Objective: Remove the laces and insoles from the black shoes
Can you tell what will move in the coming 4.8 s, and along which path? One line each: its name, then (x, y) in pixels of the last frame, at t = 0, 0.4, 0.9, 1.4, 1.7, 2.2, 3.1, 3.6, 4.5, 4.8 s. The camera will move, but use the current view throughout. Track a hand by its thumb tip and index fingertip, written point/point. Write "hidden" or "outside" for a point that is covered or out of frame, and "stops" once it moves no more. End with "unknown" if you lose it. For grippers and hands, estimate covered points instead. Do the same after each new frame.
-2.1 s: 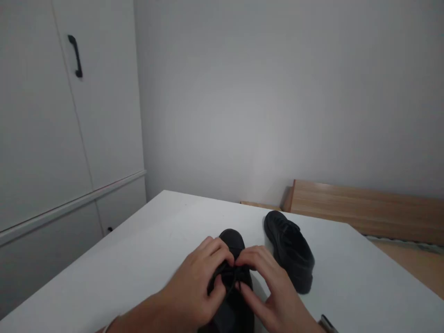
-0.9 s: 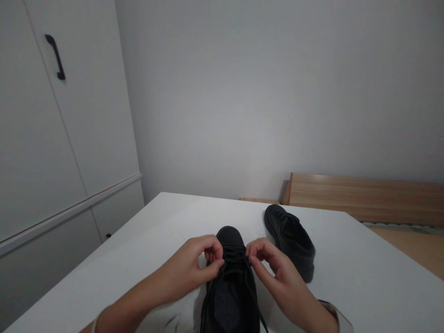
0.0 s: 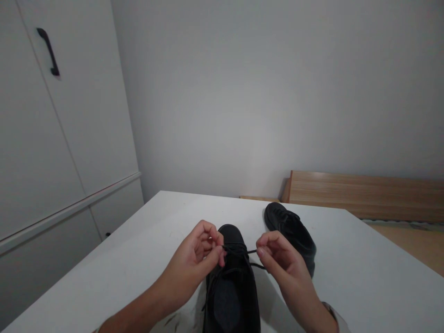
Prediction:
black shoelace: (239, 255) (238, 256) (234, 256) (235, 256) (235, 256) (233, 254) (234, 252) (233, 247) (233, 253) (233, 253)
left hand: (226, 243)/(218, 243) (217, 252)/(232, 251) (223, 246)/(222, 254) (221, 248)/(221, 253) (224, 251)/(220, 257) (228, 255)/(220, 260) (220, 256)/(219, 253) (205, 228)/(205, 237) (225, 253)/(218, 253) (223, 251)/(217, 255)
right hand: (258, 246)/(258, 248) (265, 250)/(256, 251) (246, 250)/(247, 256) (251, 248)/(248, 251) (250, 247)/(250, 255) (251, 250)/(251, 258) (254, 248)/(250, 248) (267, 235)/(260, 239) (248, 249)/(248, 253) (246, 249)/(247, 256)

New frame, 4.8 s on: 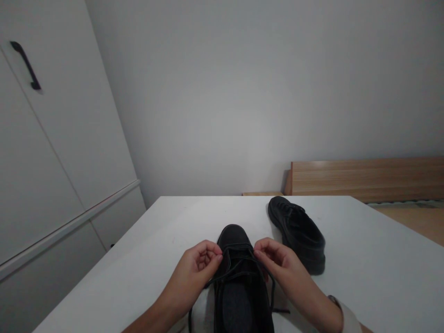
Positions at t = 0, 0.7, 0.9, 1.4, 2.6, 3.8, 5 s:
left hand: (228, 255)/(222, 258) (226, 252)/(223, 257) (222, 249)/(219, 256) (219, 244)/(215, 252) (214, 239)/(209, 250) (162, 222)/(157, 273) (225, 251)/(224, 253)
right hand: (252, 250)/(254, 257) (253, 249)/(254, 253) (256, 246)/(256, 253) (257, 245)/(257, 251) (268, 234)/(267, 247) (330, 227)/(311, 263) (253, 249)/(249, 249)

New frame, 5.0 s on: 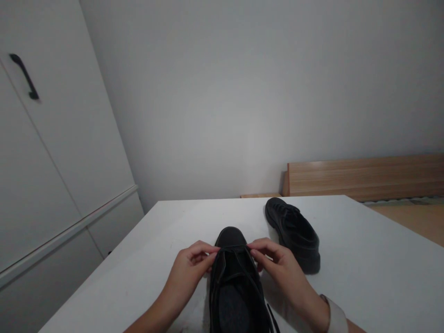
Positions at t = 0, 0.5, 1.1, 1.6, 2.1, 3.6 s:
black shoelace: (233, 249) (233, 249) (235, 235) (234, 247) (238, 232) (195, 244)
left hand: (222, 253)/(221, 256) (214, 248)/(216, 252) (201, 233)/(203, 245) (217, 254)/(212, 266) (191, 227)/(196, 239) (204, 236)/(207, 249)
right hand: (249, 250)/(246, 250) (256, 248)/(252, 251) (266, 235)/(263, 238) (252, 252)/(252, 254) (288, 225)/(288, 228) (241, 231)/(243, 245)

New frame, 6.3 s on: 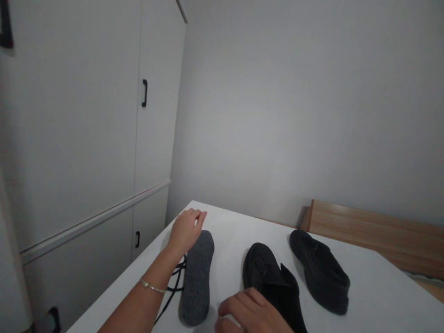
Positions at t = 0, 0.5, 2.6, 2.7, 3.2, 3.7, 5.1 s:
black shoe: (272, 287) hidden (213, 223) stops
black shoe: (321, 271) (321, 271) (264, 277) (265, 281) (265, 283) (273, 283) (271, 283)
black shoelace: (314, 249) (314, 249) hidden (251, 277) (254, 282) (258, 286) (251, 277)
gray insole: (197, 277) (185, 288) (209, 261) stops
left hand: (204, 214)/(204, 221) (205, 272)/(209, 252) (261, 287)/(265, 280) (261, 287)/(267, 283) (266, 272)/(269, 274) (276, 275)/(275, 280) (266, 270)/(258, 270)

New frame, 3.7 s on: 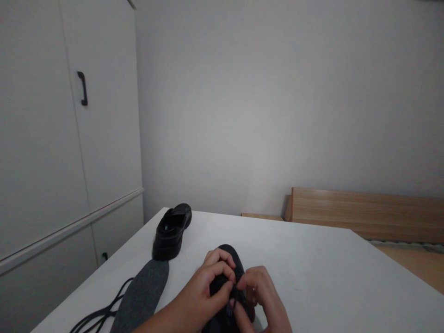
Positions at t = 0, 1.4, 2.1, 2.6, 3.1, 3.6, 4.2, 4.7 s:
black shoelace: (234, 291) (228, 283) (230, 279) (231, 280) (227, 279) (229, 277) (229, 278) (229, 273)
left hand: (234, 285)/(234, 291) (223, 281)/(214, 283) (222, 270)/(218, 266) (220, 266)/(213, 265) (215, 260)/(196, 289) (215, 274)/(213, 278) (219, 266)/(215, 272) (218, 270)/(213, 273)

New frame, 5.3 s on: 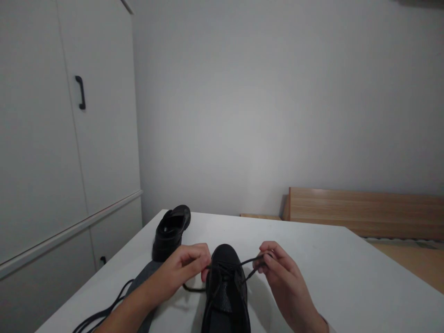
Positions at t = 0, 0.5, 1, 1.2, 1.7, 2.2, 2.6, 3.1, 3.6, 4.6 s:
black shoelace: (228, 269) (228, 273) (228, 273) (227, 272) (229, 267) (229, 268) (228, 260) (229, 265) (231, 258) (233, 224)
left hand: (211, 253)/(202, 282) (216, 266)/(214, 268) (216, 261)/(213, 267) (217, 260)/(213, 263) (210, 266)/(215, 260) (218, 268)/(210, 274) (208, 242)/(202, 257) (220, 257)/(218, 266) (218, 253)/(220, 259) (172, 216)/(166, 229)
right hand: (267, 254)/(261, 251) (243, 264)/(243, 270) (240, 266)/(243, 275) (242, 267)/(246, 273) (246, 267)/(251, 262) (250, 261)/(253, 267) (274, 242)/(270, 256) (256, 255)/(252, 274) (244, 260)/(241, 267) (298, 228)/(294, 228)

